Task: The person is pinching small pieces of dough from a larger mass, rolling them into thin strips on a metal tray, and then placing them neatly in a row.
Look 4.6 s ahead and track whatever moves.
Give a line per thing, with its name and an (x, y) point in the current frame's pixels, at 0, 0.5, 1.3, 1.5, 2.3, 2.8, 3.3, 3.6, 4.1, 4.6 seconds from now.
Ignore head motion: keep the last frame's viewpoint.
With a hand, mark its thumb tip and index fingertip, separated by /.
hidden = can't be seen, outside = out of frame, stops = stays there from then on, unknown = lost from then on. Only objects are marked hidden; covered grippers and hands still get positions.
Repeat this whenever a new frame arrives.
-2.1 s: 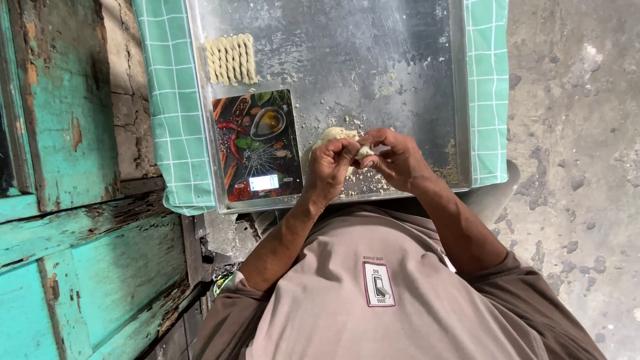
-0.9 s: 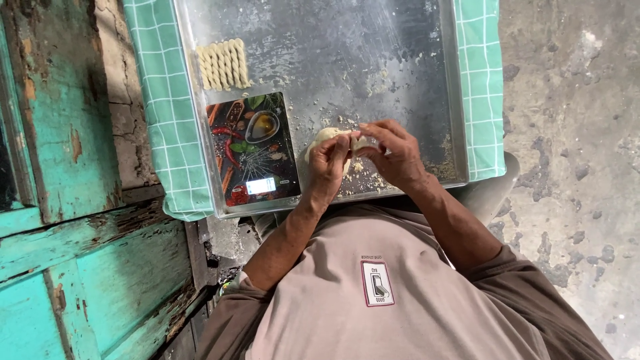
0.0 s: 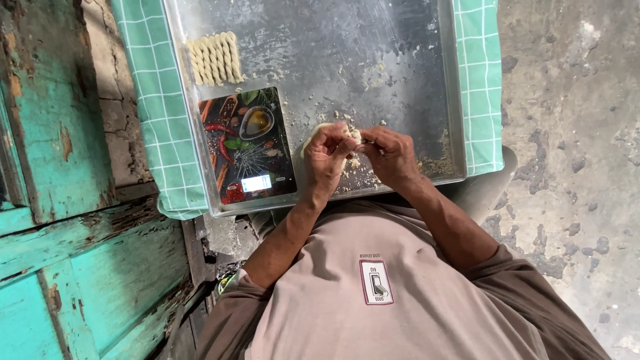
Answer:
small piece of dough: (357, 140) (362, 151) (360, 138) (362, 140) (361, 135) (356, 133) (363, 140) (371, 134) (362, 138) (363, 134)
left hand: (353, 140)/(350, 135) (357, 145)/(360, 153) (353, 137)/(358, 137) (355, 135)/(360, 141) (355, 137)/(354, 130) (358, 137)/(358, 126) (355, 138)/(356, 135) (367, 144)/(367, 139) (359, 140)/(361, 137) (356, 136)/(357, 129)
right hand: (356, 145)/(357, 134) (359, 152)/(358, 142) (360, 145)/(362, 131) (357, 148)/(357, 131) (358, 139)/(357, 129) (359, 136)/(360, 128) (362, 147)/(367, 121) (374, 135)/(384, 117) (370, 137)/(368, 132) (370, 130)/(367, 125)

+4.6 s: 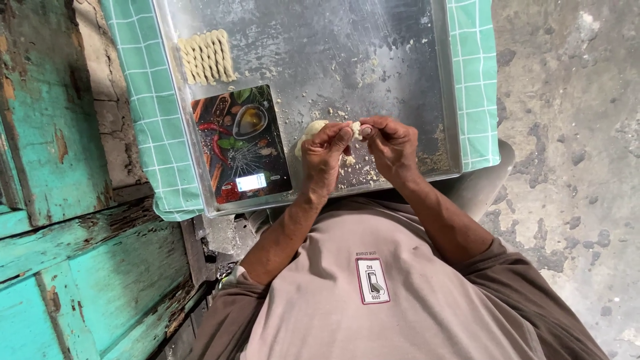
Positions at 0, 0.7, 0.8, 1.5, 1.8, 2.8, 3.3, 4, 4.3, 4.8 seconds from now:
left hand: (349, 133)/(350, 125) (349, 137)/(345, 118) (352, 138)/(349, 117) (352, 135)/(356, 134) (358, 139)/(358, 135) (356, 138)/(359, 139) (356, 138)/(361, 140) (356, 137)/(349, 120) (350, 143)/(351, 122) (343, 126)/(339, 119)
right hand: (364, 125)/(360, 121) (363, 137)/(358, 123) (356, 148)/(355, 119) (355, 144)/(358, 130) (362, 136)/(361, 136) (364, 129)/(364, 122) (355, 147)/(363, 140) (354, 145)/(357, 122) (355, 141)/(354, 128) (356, 136)/(350, 123)

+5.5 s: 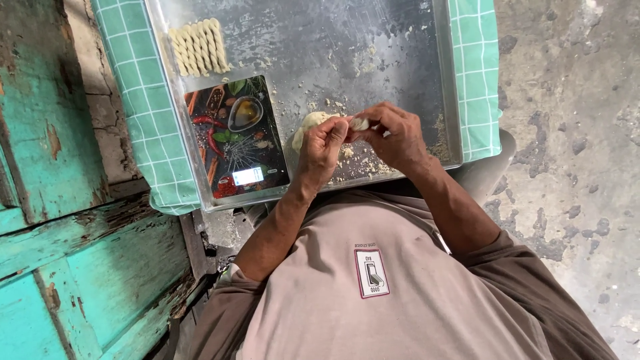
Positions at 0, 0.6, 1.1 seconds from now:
left hand: (350, 127)/(357, 136) (343, 127)/(340, 120) (343, 126)/(346, 131)

